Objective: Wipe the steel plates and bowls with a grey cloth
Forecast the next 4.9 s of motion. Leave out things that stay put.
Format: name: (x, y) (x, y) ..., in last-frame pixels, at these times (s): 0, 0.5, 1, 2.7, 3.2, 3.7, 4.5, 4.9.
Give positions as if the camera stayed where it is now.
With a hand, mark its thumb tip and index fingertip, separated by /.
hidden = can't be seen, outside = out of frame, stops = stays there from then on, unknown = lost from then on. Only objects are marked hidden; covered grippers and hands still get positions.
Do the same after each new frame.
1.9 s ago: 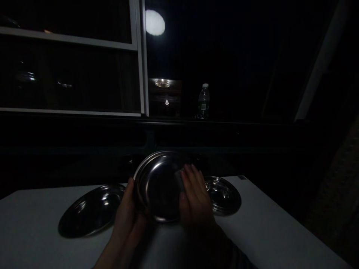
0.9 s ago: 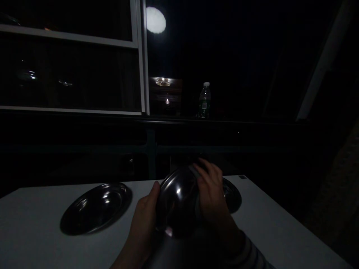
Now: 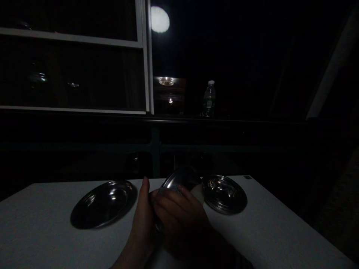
round steel bowl: (178, 190) (177, 205) (178, 190) hidden (176, 183) (178, 188) (181, 199) (168, 189)
grey cloth: (167, 192) (187, 178) (169, 193) (187, 181) (171, 185) (169, 197) (201, 190) (169, 182)
left hand: (152, 177)/(161, 201) (158, 179)/(170, 200) (153, 178)/(159, 200) unknown
right hand: (160, 227)/(149, 208) (192, 188)/(182, 175) (161, 229)/(150, 211) (192, 200)/(185, 177) (170, 210)/(164, 192) (163, 225)/(154, 214) (206, 179)/(198, 162) (172, 209)/(166, 183)

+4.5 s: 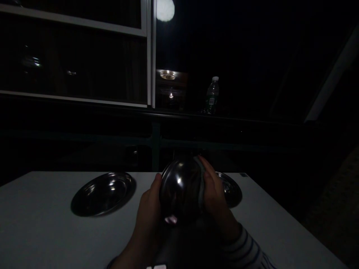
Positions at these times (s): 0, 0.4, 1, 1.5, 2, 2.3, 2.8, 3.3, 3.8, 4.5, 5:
round steel bowl: (181, 191) (169, 182) (169, 187) (172, 182) (174, 193) (171, 195) (174, 183) (169, 192) (165, 180) (168, 177) (178, 188)
grey cloth: (201, 184) (170, 176) (177, 175) (164, 182) (190, 181) (181, 178) (163, 184) (179, 177) (165, 179) (174, 174) (201, 181)
left hand: (164, 176)/(174, 187) (148, 172)/(156, 170) (151, 172)/(159, 172) (150, 172)/(156, 173) (159, 173)/(168, 175) (159, 173)/(167, 175) (153, 172)/(160, 175) (156, 172)/(163, 173) (144, 169)/(151, 168) (147, 169)/(153, 166) (158, 170)/(168, 172)
right hand: (205, 174)/(198, 157) (171, 200)/(167, 176) (178, 193)/(174, 170) (158, 213)/(153, 189) (191, 179)/(189, 159) (180, 191)/(178, 167) (154, 221)/(149, 195) (179, 194)/(174, 172) (164, 208)/(159, 186) (172, 202)/(167, 181) (204, 172)/(201, 156)

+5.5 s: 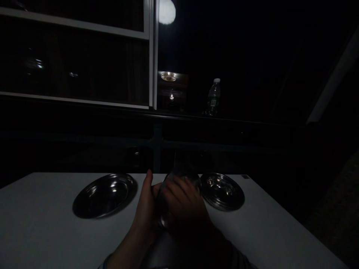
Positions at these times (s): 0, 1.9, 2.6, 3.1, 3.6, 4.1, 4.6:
round steel bowl: (176, 193) (173, 179) (166, 179) (178, 194) (179, 190) (170, 180) (178, 182)
grey cloth: (182, 179) (171, 186) (167, 193) (174, 183) (206, 184) (199, 183) (171, 183)
left hand: (155, 172)/(164, 193) (163, 174)/(171, 176) (149, 172)/(155, 170) (171, 181)/(174, 187) (160, 173)/(168, 175) (149, 172)/(153, 165) (162, 178)/(170, 178)
right hand: (168, 210)/(162, 190) (167, 215)/(159, 198) (165, 218)/(156, 208) (175, 205)/(167, 185) (210, 170)/(200, 160) (202, 186)/(204, 165) (165, 216)/(158, 193)

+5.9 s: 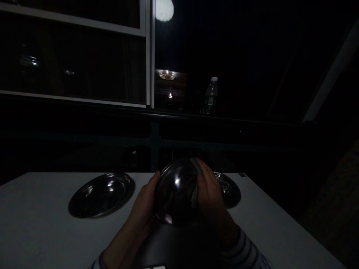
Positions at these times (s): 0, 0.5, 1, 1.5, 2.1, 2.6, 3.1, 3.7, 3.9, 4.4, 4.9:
round steel bowl: (177, 191) (166, 183) (161, 186) (166, 200) (172, 200) (173, 211) (177, 222) stops
grey cloth: (195, 182) (167, 179) (207, 178) (216, 179) (215, 181) (219, 208) (205, 208) (198, 194) (198, 194) (194, 198) (196, 200)
left hand: (162, 173)/(170, 178) (147, 169)/(153, 169) (143, 166)/(147, 169) (167, 181)/(164, 204) (190, 208)/(186, 219) (195, 212)/(193, 211) (195, 186)/(192, 194) (193, 187)/(191, 183) (195, 189)/(194, 184) (189, 182)/(188, 181) (193, 188)/(194, 185)
right hand: (199, 177)/(193, 160) (170, 205)/(161, 186) (214, 169)/(209, 156) (223, 171)/(217, 156) (221, 173)/(214, 159) (224, 196)/(214, 187) (218, 196)/(209, 178) (204, 196)/(201, 177) (203, 193)/(195, 178) (210, 184)/(207, 173) (202, 190)/(192, 186)

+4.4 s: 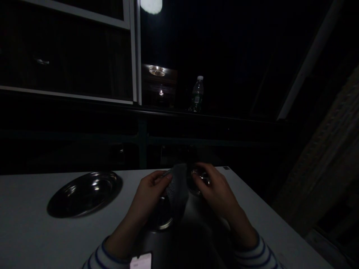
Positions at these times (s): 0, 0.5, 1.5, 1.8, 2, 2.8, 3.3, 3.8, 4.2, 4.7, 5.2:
grey cloth: (178, 190) (180, 191) (182, 194) (178, 184) (181, 189) (185, 200) (180, 193) (179, 185) (173, 190) (171, 218) (181, 188)
left hand: (173, 175)/(174, 175) (176, 181)/(179, 178) (171, 171)/(173, 175) (162, 168)/(166, 167) (165, 169)/(166, 167) (175, 191)/(179, 192) (150, 171)/(148, 168) (149, 175)/(150, 170) (146, 167)/(147, 172) (168, 184)/(171, 185) (171, 196)/(175, 179)
right hand: (193, 177)/(191, 166) (185, 182)/(176, 179) (208, 185)/(202, 179) (182, 210)/(178, 209) (182, 192)/(183, 199) (190, 186)/(183, 190) (213, 170)/(211, 159) (213, 172)/(209, 165) (210, 175)/(210, 179) (182, 217)/(171, 194) (190, 174)/(190, 159)

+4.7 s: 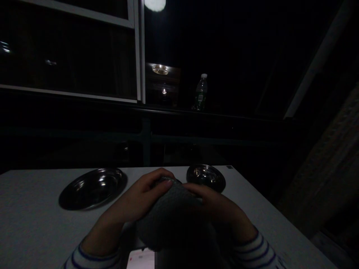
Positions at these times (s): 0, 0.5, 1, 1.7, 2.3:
grey cloth: (175, 213) (185, 185) (176, 198) (184, 194) (184, 193)
left hand: (172, 180)/(175, 182) (175, 192)/(178, 176) (168, 183)/(170, 174) (173, 178)/(171, 168) (158, 172)/(157, 168)
right hand: (185, 212)/(175, 190) (194, 171)/(194, 157) (194, 195)/(186, 170) (199, 178)/(193, 171) (188, 180)/(186, 178)

